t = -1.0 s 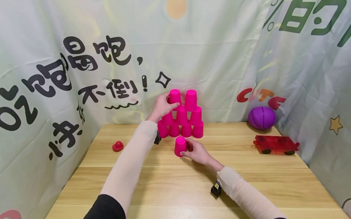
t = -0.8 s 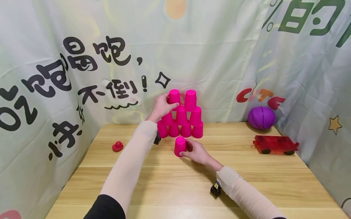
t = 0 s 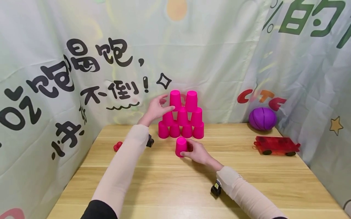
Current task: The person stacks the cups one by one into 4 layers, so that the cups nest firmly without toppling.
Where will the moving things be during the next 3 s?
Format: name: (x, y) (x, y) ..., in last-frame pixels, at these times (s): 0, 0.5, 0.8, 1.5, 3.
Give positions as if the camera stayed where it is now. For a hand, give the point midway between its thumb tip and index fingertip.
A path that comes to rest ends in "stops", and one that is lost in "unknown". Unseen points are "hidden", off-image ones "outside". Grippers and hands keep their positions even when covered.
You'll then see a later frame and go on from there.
pink plastic cup: (181, 147) (185, 137) (187, 125) (189, 91) (184, 83)
left hand: (174, 100) (161, 114) (160, 120) (163, 123) (163, 124)
right hand: (184, 148) (188, 139) (190, 128) (191, 94) (186, 86)

